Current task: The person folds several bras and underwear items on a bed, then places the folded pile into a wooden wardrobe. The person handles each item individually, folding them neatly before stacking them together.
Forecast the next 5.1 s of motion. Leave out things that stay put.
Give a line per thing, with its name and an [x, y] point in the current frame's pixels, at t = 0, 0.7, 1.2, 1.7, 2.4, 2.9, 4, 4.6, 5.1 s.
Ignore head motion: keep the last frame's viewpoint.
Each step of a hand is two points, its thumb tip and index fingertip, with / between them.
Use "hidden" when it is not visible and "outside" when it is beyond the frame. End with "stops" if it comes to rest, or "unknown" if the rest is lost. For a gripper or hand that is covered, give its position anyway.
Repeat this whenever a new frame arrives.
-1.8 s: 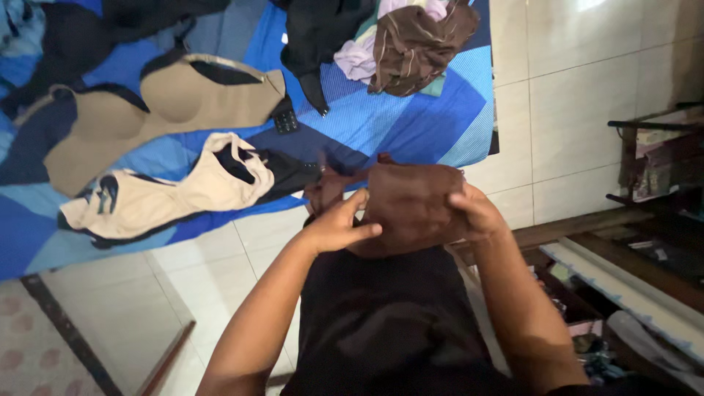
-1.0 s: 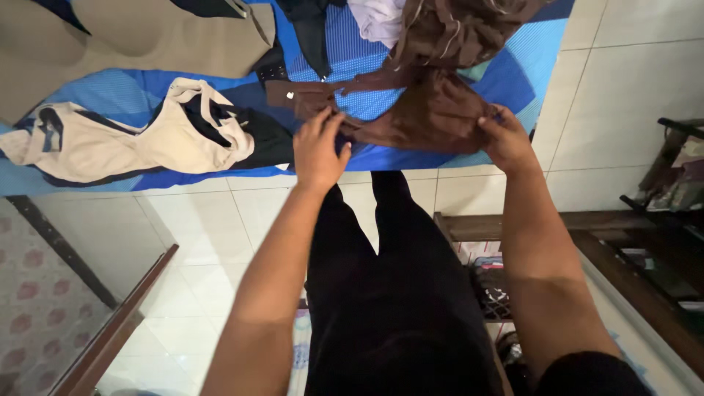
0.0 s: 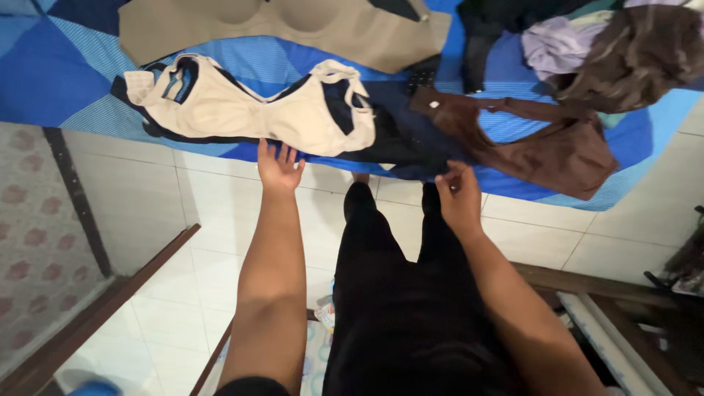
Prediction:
cream bra: [262, 116] [265, 111] [187, 139] [274, 248] [320, 352] [373, 305] [446, 330] [411, 332] [561, 313]
left hand: [262, 141]/[272, 145] [262, 123]/[270, 127] [223, 172]/[224, 143] [328, 321]/[335, 266] [346, 284]/[353, 255] [328, 258]/[346, 247] [379, 207]/[375, 198] [420, 301]/[447, 244] [530, 196]/[519, 176]
right hand: [439, 180]/[449, 165] [398, 208]/[401, 201] [358, 210]/[359, 202] [347, 218]/[347, 195] [400, 335]/[376, 259] [465, 259]/[420, 215] [553, 295]/[509, 253] [444, 307]/[442, 245] [551, 319]/[536, 273]

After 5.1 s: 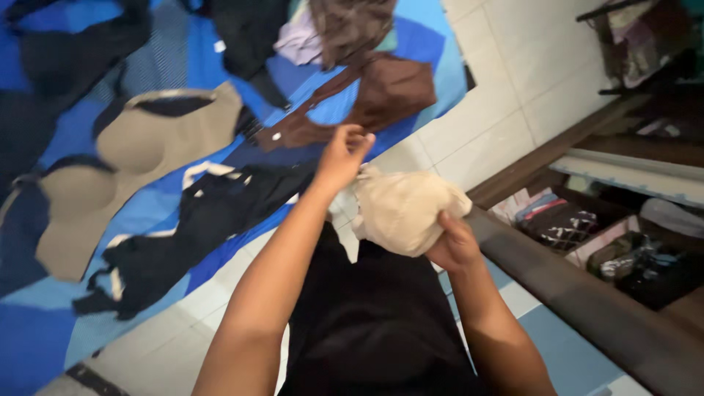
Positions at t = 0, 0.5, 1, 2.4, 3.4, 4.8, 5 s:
brown bra: [383, 93] [391, 97] [457, 119] [422, 90] [384, 182] [351, 139] [357, 121]
cream bra: [407, 209] [533, 122] [534, 92] [399, 36] [371, 128] [335, 112] [340, 103]
left hand: [373, 141]/[362, 134] [387, 85]/[366, 93] [406, 106]/[432, 98] [374, 94]/[367, 77] [385, 186]/[349, 122] [280, 150]/[278, 133] [278, 176]/[294, 145]
right hand: [443, 213]/[419, 188] [580, 130]/[544, 116] [573, 96]/[537, 83] [470, 65]/[450, 48] [401, 192]/[379, 169] [406, 108]/[393, 86] [403, 99]/[395, 90]

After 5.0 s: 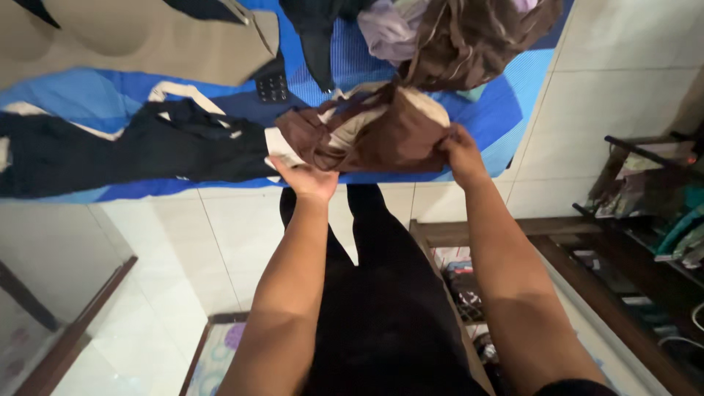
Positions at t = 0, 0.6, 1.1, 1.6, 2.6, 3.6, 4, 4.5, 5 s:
cream bra: [380, 108] [387, 108] [372, 118] [402, 104] [390, 101] [385, 97] [368, 108] stops
left hand: [270, 151]/[305, 120] [326, 148]/[315, 124] [292, 137]/[284, 127] [298, 145]/[288, 135] [291, 153]/[285, 151] [303, 134]/[278, 115] [284, 141]/[270, 115] [326, 182]/[332, 176] [311, 142]/[301, 149]
right hand: [441, 141]/[439, 127] [436, 128]/[438, 135] [437, 126]/[439, 133] [436, 126]/[437, 128] [437, 125]/[439, 124] [441, 128]/[440, 123] [410, 148]/[425, 138] [323, 207]/[334, 162] [427, 143]/[415, 135]

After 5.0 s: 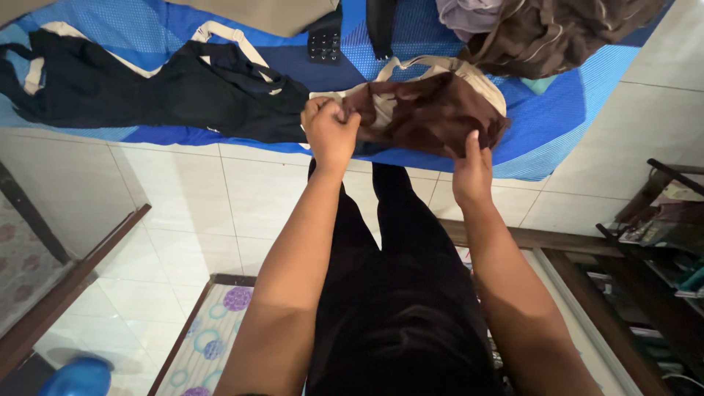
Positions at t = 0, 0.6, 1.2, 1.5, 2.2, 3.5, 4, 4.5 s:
brown bra: [435, 116] [435, 120] [427, 118] [428, 119] [436, 120] [454, 117] stops
black bra: [381, 24] [381, 24] [381, 24] [381, 24] [381, 24] [381, 24] [279, 46] [300, 254]
left hand: [354, 115]/[342, 120] [371, 128]/[349, 129] [305, 109]/[289, 95] [310, 119]/[310, 116] [422, 133]/[408, 111] [405, 153]/[393, 143] [223, 204]/[221, 193] [228, 265]/[280, 260]
right hand: [478, 135]/[464, 126] [479, 122]/[459, 126] [403, 153]/[417, 153] [318, 197]/[321, 159] [494, 138]/[512, 131] outside [302, 208]/[314, 226] [249, 300]/[256, 300]

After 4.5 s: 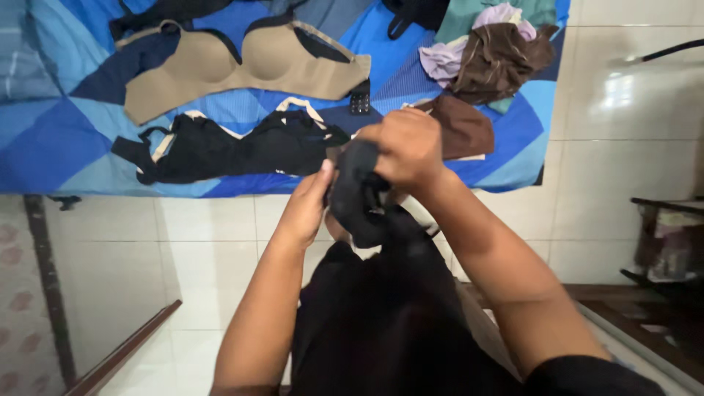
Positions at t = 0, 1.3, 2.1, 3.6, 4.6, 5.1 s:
black bra: [363, 198] [296, 209] [296, 242] [390, 264] [389, 258] [376, 259]
left hand: [329, 166]/[357, 176] [268, 243]/[268, 209] [280, 267]/[251, 254] [336, 280]/[338, 276] [349, 265]/[347, 270] [324, 253]/[332, 254]
right hand: [355, 150]/[363, 136] [299, 233]/[305, 218] [293, 275]/[304, 244] [420, 287]/[396, 257] [425, 249]/[396, 253] [425, 241]/[392, 232]

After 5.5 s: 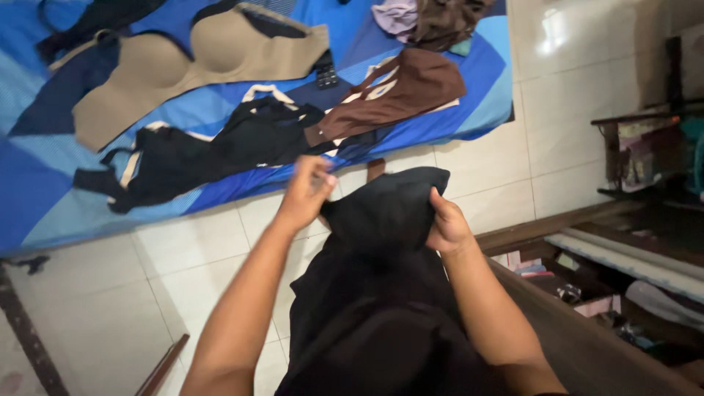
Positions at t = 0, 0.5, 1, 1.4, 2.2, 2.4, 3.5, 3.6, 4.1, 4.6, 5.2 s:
black bra: [385, 211] [395, 139] [423, 75] [415, 90] [403, 88] [400, 82] stops
black bra: [209, 154] [209, 154] [209, 154] [209, 154] [209, 154] [209, 154] [209, 154] [209, 154] [220, 149] [159, 119] [178, 113]
left hand: [333, 178]/[328, 175] [369, 169]/[369, 153] [408, 97]/[391, 51] [390, 112]/[381, 92] [372, 143]/[361, 124] [296, 147]/[292, 148] [226, 183]/[237, 188] [225, 181]/[237, 190] [223, 172]/[235, 173] [231, 175]/[235, 146] [221, 124]/[231, 124]
right hand: [435, 188]/[404, 188] [445, 119]/[406, 116] [479, 66]/[458, 57] [457, 95]/[453, 99] [406, 90]/[420, 54] [389, 89]/[411, 50] [299, 192]/[308, 171] [297, 192]/[307, 173] [290, 205]/[299, 193] [244, 167]/[260, 130] [289, 133]/[277, 126]

